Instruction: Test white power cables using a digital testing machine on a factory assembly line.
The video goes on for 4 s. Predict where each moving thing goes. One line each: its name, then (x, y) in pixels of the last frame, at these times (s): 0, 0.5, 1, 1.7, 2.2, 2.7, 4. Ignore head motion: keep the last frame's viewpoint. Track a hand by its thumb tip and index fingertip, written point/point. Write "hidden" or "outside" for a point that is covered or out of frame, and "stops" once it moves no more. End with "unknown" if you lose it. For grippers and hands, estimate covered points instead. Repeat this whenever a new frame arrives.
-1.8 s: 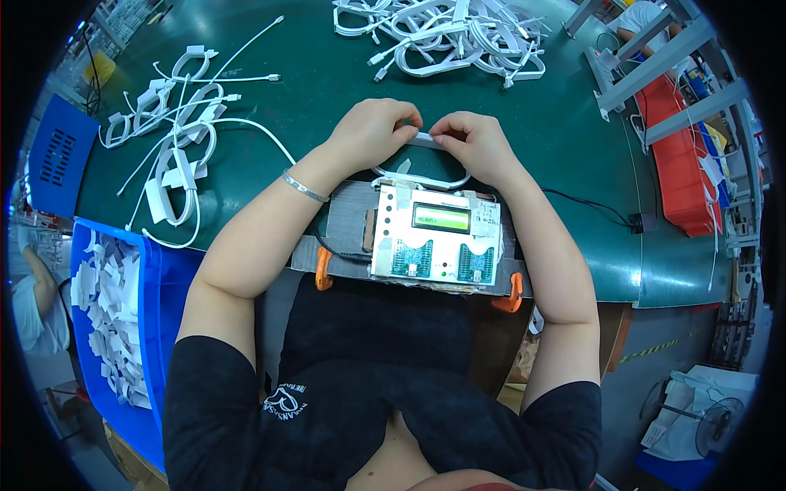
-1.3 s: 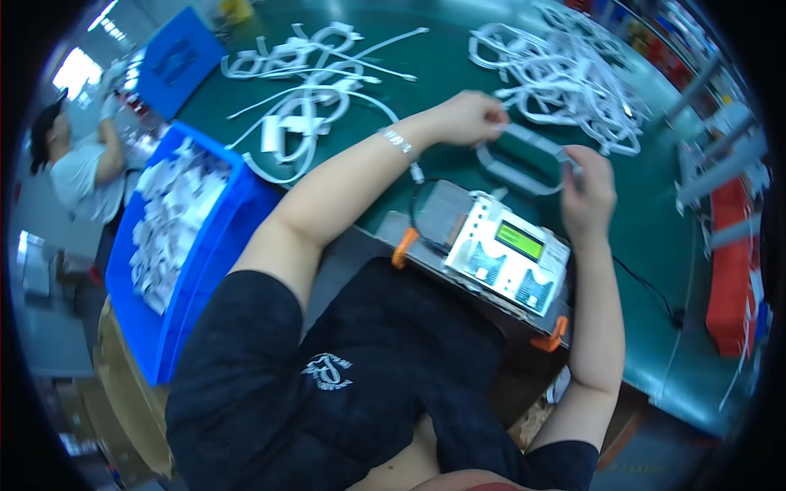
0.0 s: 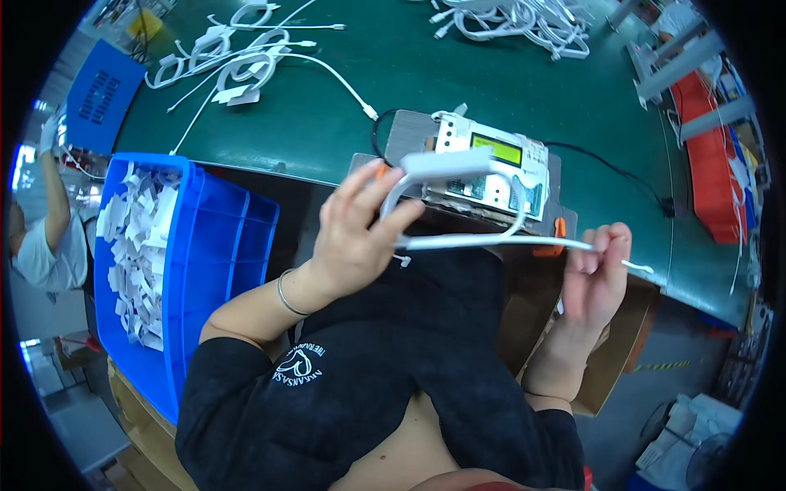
coiled white cable with paper sleeve: (454, 196) (485, 265) (436, 260) (448, 271) (445, 257) (446, 254) (453, 57)
left hand: (391, 222)/(409, 200) (300, 225)/(312, 210) (443, 233)/(440, 222) (452, 231)/(447, 232) (455, 219)/(446, 208) (452, 214)/(445, 205) (475, 75)/(494, 77)
right hand: (622, 240)/(611, 231) (642, 273)/(635, 248) (515, 230)/(508, 248) (515, 225)/(508, 247) (513, 225)/(506, 246) (510, 230)/(499, 252) (538, 60)/(515, 43)

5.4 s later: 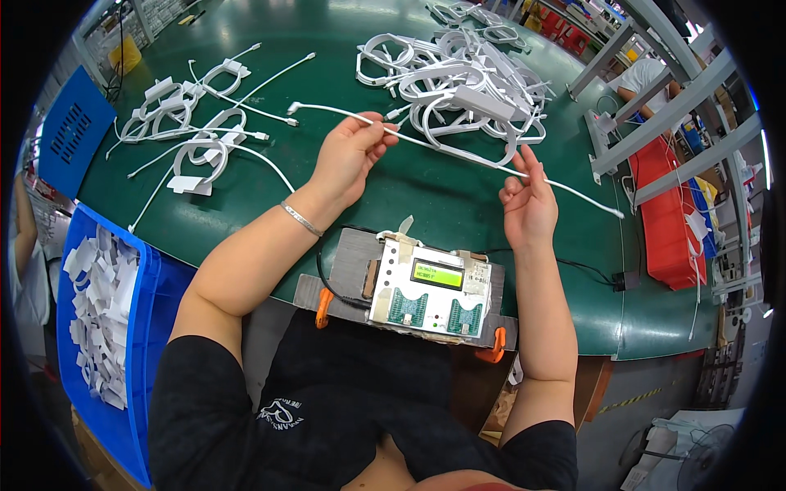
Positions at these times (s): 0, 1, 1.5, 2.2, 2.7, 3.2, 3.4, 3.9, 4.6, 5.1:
coiled white cable with paper sleeve: (467, 125) (450, 176) (448, 185) (425, 190) (424, 195) (421, 214) (422, 215) (438, 155) (443, 82) (443, 82)
coiled white cable with paper sleeve: (224, 130) (224, 130) (224, 130) (224, 130) (224, 130) (224, 130) (224, 130) (224, 130) (222, 132) (337, 363)
left hand: (379, 121)/(382, 119) (418, 190)/(424, 189) (432, 210)/(444, 208) (402, 201)/(409, 201) (408, 190)/(417, 188) (417, 192)/(413, 189) (418, 189)/(421, 184) (411, 141)/(411, 125) (202, 154)/(203, 144) (339, 353)/(338, 362)
right hand: (539, 165)/(524, 146) (503, 168)/(502, 160) (469, 204)/(466, 194) (449, 201)/(441, 187) (444, 200)/(442, 181) (441, 199)/(439, 193) (441, 201)/(438, 194) (486, 177)/(487, 154) (480, 179)/(483, 151) (487, 368)/(437, 306)

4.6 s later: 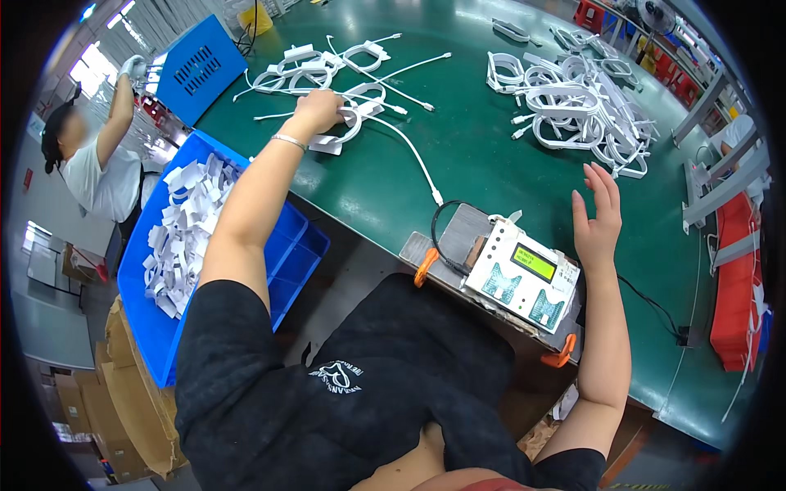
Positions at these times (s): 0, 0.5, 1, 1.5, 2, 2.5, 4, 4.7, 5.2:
coiled white cable with paper sleeve: (359, 103) (416, 321) (464, 339) (459, 328) (459, 328) (447, 341) (573, 156) (564, 207) (552, 175)
left hand: (337, 117)/(339, 109) (424, 310)/(418, 321) (334, 303)/(360, 298) (450, 325)/(447, 314) (480, 308)/(476, 299) (456, 320)/(456, 314) (511, 128)/(519, 132) (538, 221)/(544, 224) (547, 195)/(555, 195)
right hand: (583, 193)/(589, 167) (558, 341)/(527, 282) (563, 355)/(544, 365) (544, 330)/(518, 346) (546, 326)/(517, 341) (507, 344)/(496, 364) (620, 190)/(600, 178) (634, 190)/(632, 184) (532, 232)/(528, 222)

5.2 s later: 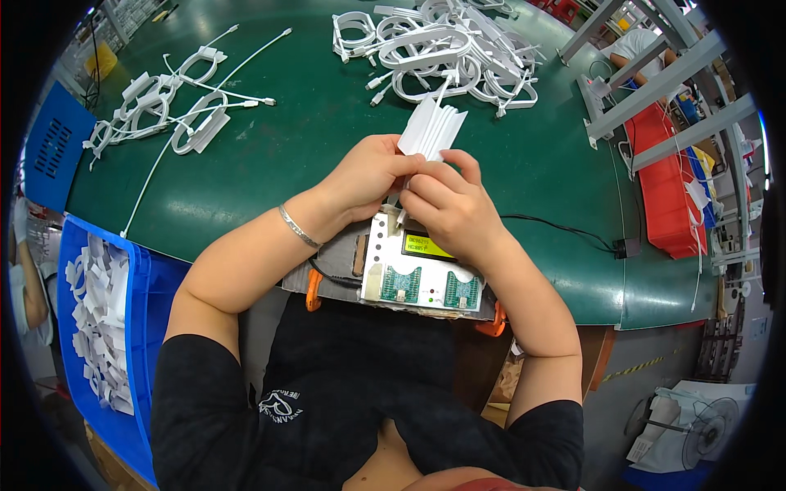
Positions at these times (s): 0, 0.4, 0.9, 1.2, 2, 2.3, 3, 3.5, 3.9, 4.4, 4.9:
coiled white cable with paper sleeve: (427, 137) (418, 163) (414, 174) (419, 185) (416, 180) outside hidden hidden hidden hidden hidden
coiled white cable with paper sleeve: (200, 123) (200, 123) (200, 123) (200, 123) (200, 123) (200, 123) (217, 91) (438, 365) (388, 380) (363, 367) (370, 363)
left hand: (427, 160)/(436, 156) (396, 172)/(400, 174) (401, 162)/(408, 164) (410, 155)/(408, 149) (392, 160)/(399, 149) (357, 23)/(349, 1) (224, 133)/(243, 146) (270, 380)/(293, 372) (284, 359)/(291, 334) (387, 320)/(377, 316) (391, 313)/(378, 312)
right hand: (420, 207)/(412, 199) (446, 169)/(437, 157) (438, 173)/(438, 146) (444, 160)/(443, 154) (455, 169)/(442, 158) (502, 144)/(521, 114) (464, 212)/(451, 191) (602, 320)/(599, 296) (466, 329)/(444, 327) (467, 314)/(444, 341) (465, 312)/(441, 336)

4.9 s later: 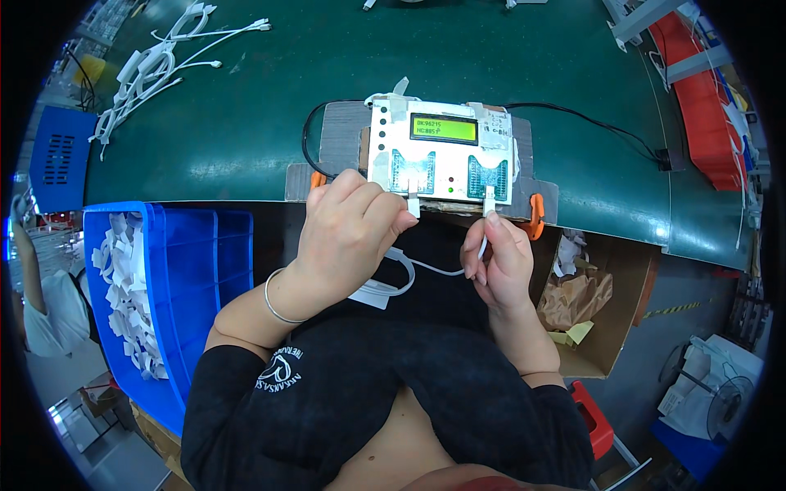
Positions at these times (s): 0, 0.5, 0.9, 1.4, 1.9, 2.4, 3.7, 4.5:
coiled white cable with paper sleeve: (384, 276) (380, 284) (385, 291) (367, 14) (356, 12) (419, 2) (425, 29) (413, 51)
left hand: (408, 217)/(393, 217) (406, 207)/(395, 203) (363, 267)/(355, 257) (332, 46)/outside (366, 15)/(388, 17) outside (418, 62)/(434, 57) (392, 65)/(403, 63)
right hand: (496, 213)/(470, 244) (493, 214)/(466, 244) (487, 234)/(475, 256) (700, 65)/(687, 44) (434, 49)/(420, 18) (503, 4)/(471, 8) (453, 43)/(464, 30) (439, 56)/(434, 45)

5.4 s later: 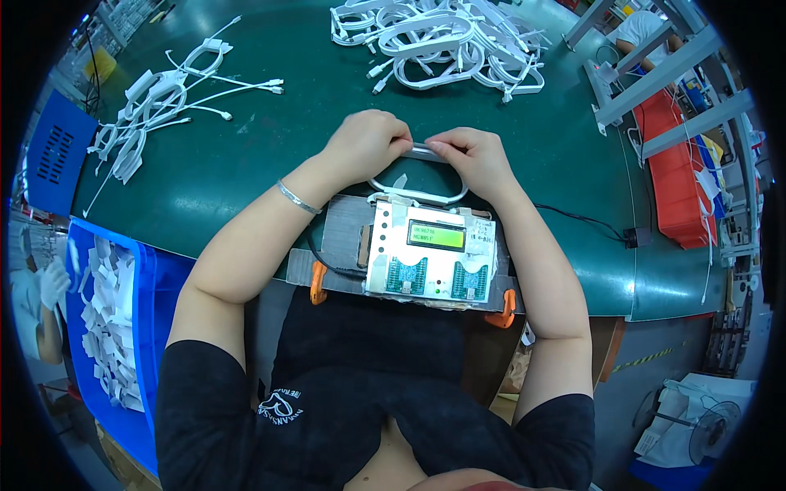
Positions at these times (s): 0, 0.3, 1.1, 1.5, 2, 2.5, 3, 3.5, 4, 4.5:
coiled white cable with paper sleeve: (418, 172) (419, 175) (424, 35) (424, 35) hidden hidden hidden hidden hidden hidden
coiled white cable with paper sleeve: (128, 157) (128, 157) (128, 157) (136, 169) (300, 297) (422, 302) (385, 348) (384, 342) (378, 344) (403, 359)
left hand: (408, 144)/(403, 140) (411, 147)/(411, 145) (244, 49)/(237, 23) (142, 167)/(144, 147) (340, 321)/(346, 310) (263, 325)/(280, 313) (390, 327)/(381, 320) (396, 305)/(386, 300) (399, 302)/(387, 296) (305, 349)/(287, 340)
right hand: (435, 146)/(434, 140) (438, 155)/(432, 146) (482, 126)/(486, 91) (470, 136)/(472, 100) (450, 305)/(419, 262) (614, 324)/(601, 296) (481, 292)/(453, 330) (474, 303)/(444, 338) (479, 295)/(445, 325) (563, 332)/(518, 356)

